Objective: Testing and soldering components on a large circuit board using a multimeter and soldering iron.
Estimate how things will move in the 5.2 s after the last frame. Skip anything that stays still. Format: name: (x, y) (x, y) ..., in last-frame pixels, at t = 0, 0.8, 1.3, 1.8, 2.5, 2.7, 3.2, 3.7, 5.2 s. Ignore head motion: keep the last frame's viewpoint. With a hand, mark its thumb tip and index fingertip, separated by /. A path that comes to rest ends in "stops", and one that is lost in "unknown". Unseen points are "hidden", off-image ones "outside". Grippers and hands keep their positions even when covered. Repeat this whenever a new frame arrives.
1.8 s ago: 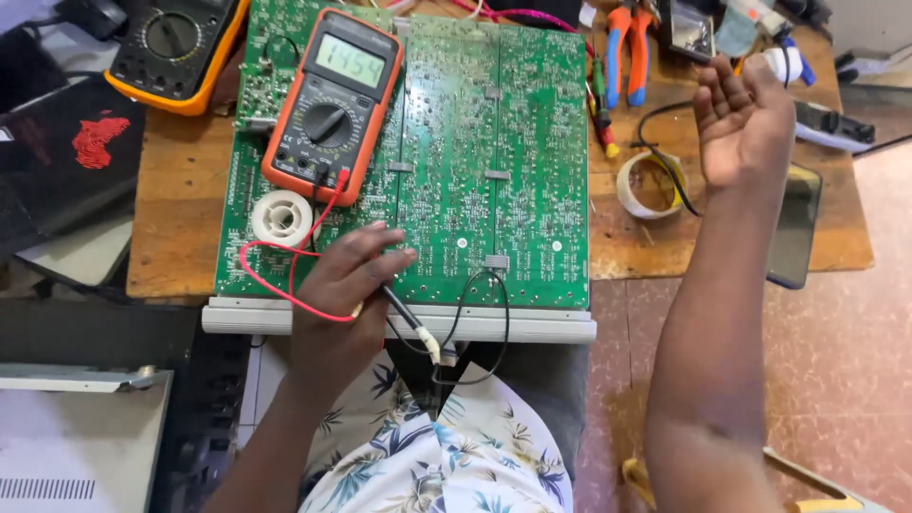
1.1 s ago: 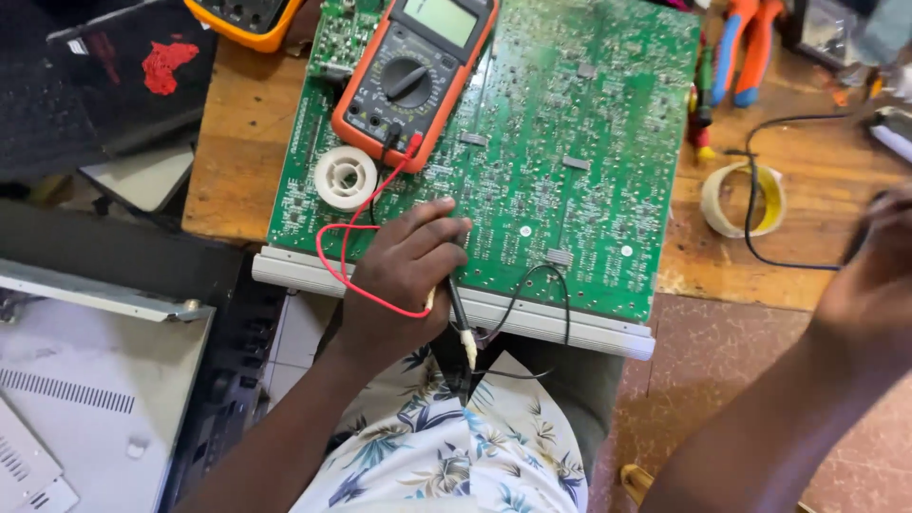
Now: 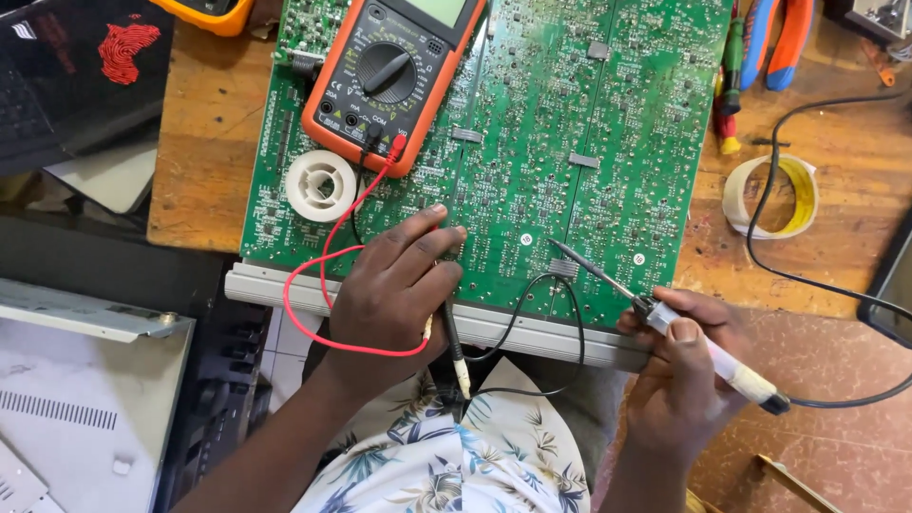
white solder wire spool: (321, 185) (321, 185) (321, 185) (321, 185) (321, 185) (321, 185) (321, 185) (323, 182) (508, 383)
red multimeter probe: (429, 322) (427, 321) (427, 323) (428, 324) (429, 320) (424, 301) (412, 318) (341, 270) hidden
black multimeter probe: (452, 335) (452, 333) (451, 333) (452, 333) (449, 332) (449, 316) (440, 345) hidden hidden
left hand: (436, 273)/(458, 278) (439, 271)/(458, 275) (436, 272)/(457, 273) (440, 272)/(459, 276) (443, 267)/(460, 271) (431, 267)/(464, 259) (396, 293)/(471, 251) (348, 209)/(304, 146) (547, 370)/(559, 348)
right hand: (685, 325)/(670, 300) (688, 314)/(661, 306) (690, 312)/(667, 303) (675, 320)/(659, 307) (676, 318)/(655, 301) (678, 320)/(659, 303) (703, 322)/(685, 301) (699, 316)/(684, 297) (586, 333)/(642, 334)

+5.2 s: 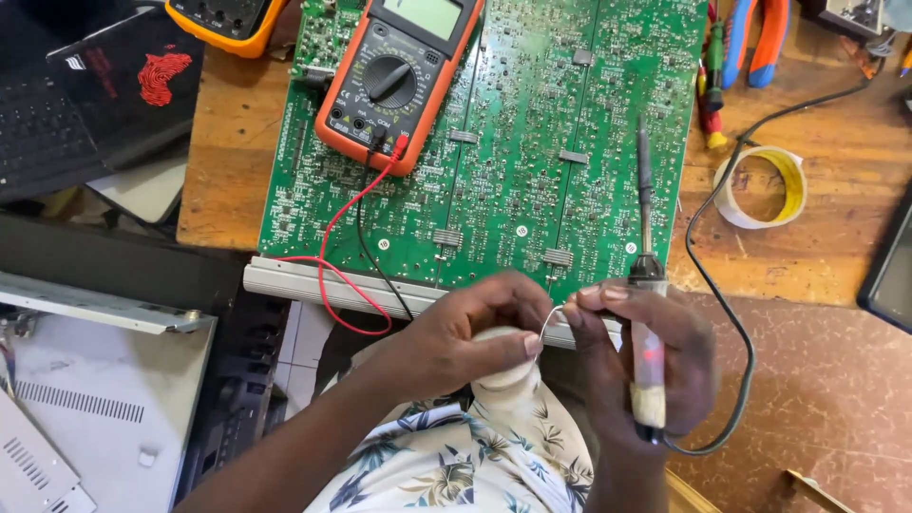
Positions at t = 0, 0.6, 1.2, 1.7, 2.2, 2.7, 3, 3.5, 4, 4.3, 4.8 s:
soldering iron: (647, 292) (684, 252) (623, 280) (638, 294) stops
white solder wire spool: (502, 359) (448, 292) hidden hidden hidden hidden hidden hidden hidden hidden hidden
left hand: (537, 345)/(548, 326) (496, 261)/(480, 254) (494, 190)/(493, 186) (524, 175)/(514, 192) (534, 177)/(526, 193) (540, 178)/(532, 193) (541, 177)/(534, 188) stops
right hand: (573, 310)/(623, 306) (659, 265)/(677, 251) (624, 285)/(636, 267) (644, 292)/(650, 280) (644, 288)/(650, 279) (645, 288)/(651, 278) (643, 289)/(648, 279) (639, 288)/(650, 276) (634, 295)/(644, 280) stops

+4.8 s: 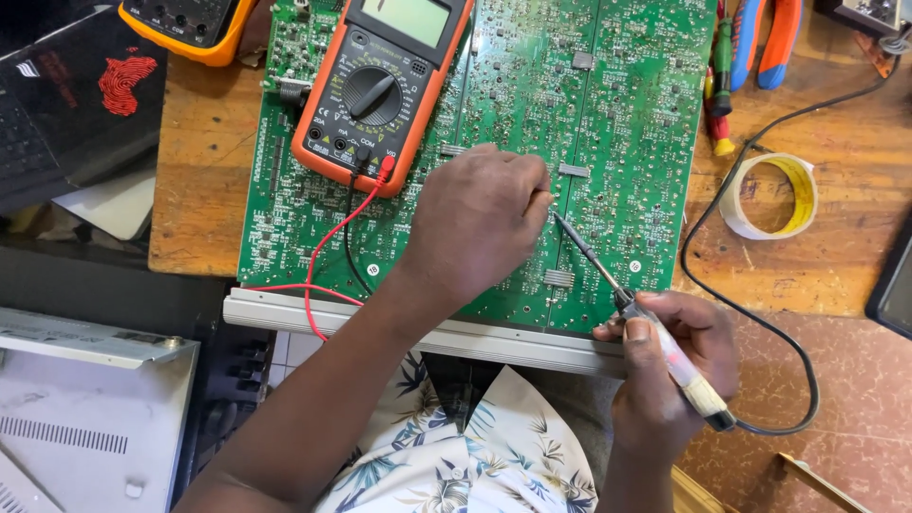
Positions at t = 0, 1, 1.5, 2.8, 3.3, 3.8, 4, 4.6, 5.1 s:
soldering iron: (641, 319) (656, 320) (670, 304) (692, 272) (717, 303) (686, 322) stops
left hand: (545, 191)/(526, 207) (544, 199)/(530, 216) (544, 199)/(526, 214) (527, 204)/(524, 220) (522, 217)/(514, 228) (529, 220)/(522, 231) (536, 221)/(523, 238) stops
right hand: (641, 323)/(651, 306) (661, 322)/(664, 305) (685, 297)/(678, 294) (706, 268)/(699, 264) (729, 293)/(718, 290) (701, 311)/(687, 306) (702, 306)/(687, 306) (709, 307)/(692, 307) (698, 309)/(679, 311)

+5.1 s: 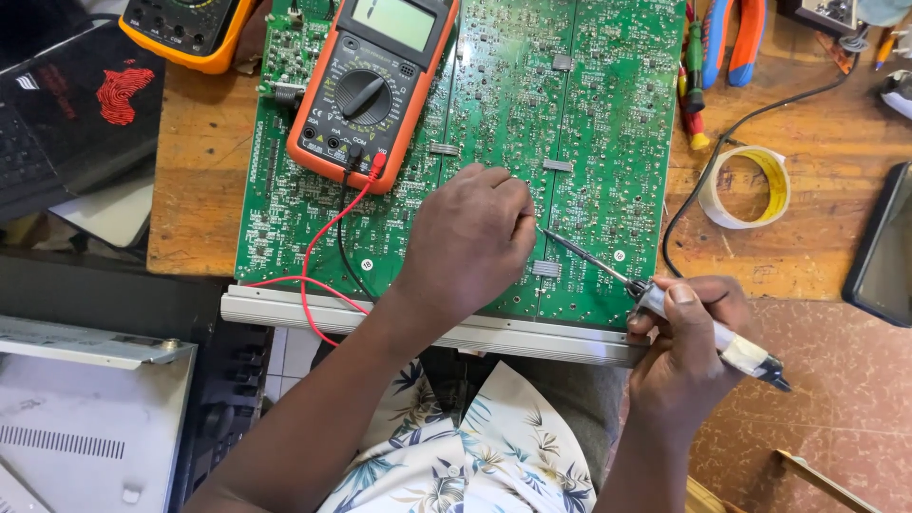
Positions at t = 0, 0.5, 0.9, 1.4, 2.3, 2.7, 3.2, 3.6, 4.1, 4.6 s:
soldering iron: (664, 306) (660, 308) (660, 308) (659, 310) (662, 308) (662, 309) (685, 330) stops
left hand: (525, 208)/(514, 226) (528, 207)/(515, 225) (528, 207)/(517, 225) (529, 210)/(517, 227) (511, 245)/(522, 243) (515, 246)/(522, 246) (514, 246)/(515, 255) (521, 245)/(522, 254) stops
right hand: (678, 290)/(661, 294) (675, 290)/(656, 295) (674, 291)/(658, 299) (674, 292)/(657, 300) (667, 292)/(664, 292) (666, 289)/(662, 291) (704, 327)/(695, 321) (698, 319)/(682, 314) stops

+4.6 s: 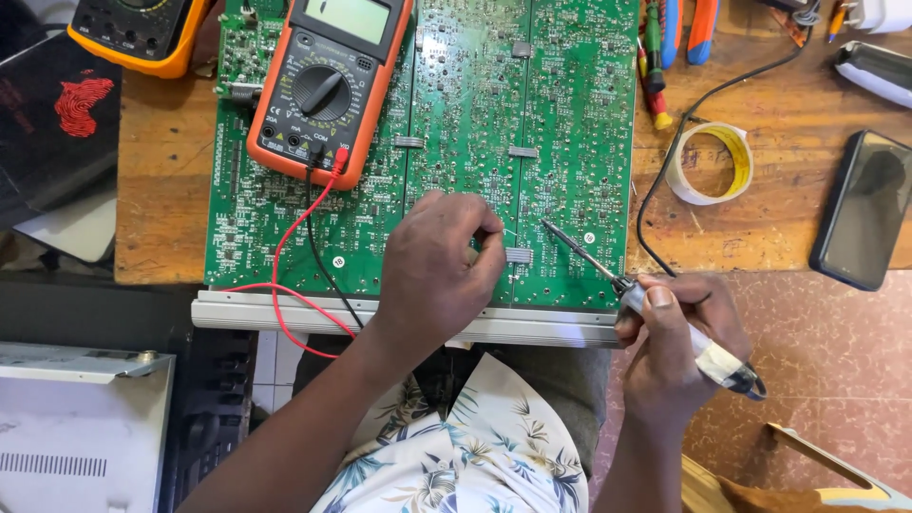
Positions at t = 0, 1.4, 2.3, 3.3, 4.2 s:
soldering iron: (647, 306) (624, 318) (628, 317) (649, 317) (633, 311)
right hand: (661, 289)/(647, 291) (637, 312)/(632, 306) (642, 313)/(640, 304) (665, 310)/(658, 300) (649, 305)/(642, 296)

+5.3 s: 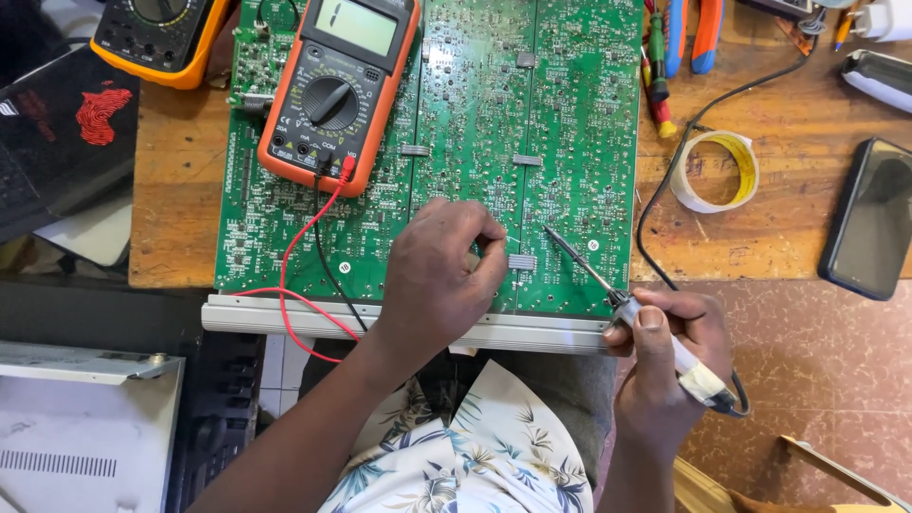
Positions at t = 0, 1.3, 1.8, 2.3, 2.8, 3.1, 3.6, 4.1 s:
soldering iron: (637, 318) (638, 315) (684, 315) (689, 329) (767, 270) (746, 268) (777, 196) (778, 194)
right hand: (653, 311)/(647, 302) (655, 309)/(648, 305) (710, 320)/(701, 308) (680, 331)/(696, 305) (755, 261)/(772, 251) (735, 257)/(743, 246) (779, 205)/(774, 192) (779, 202)/(774, 193)

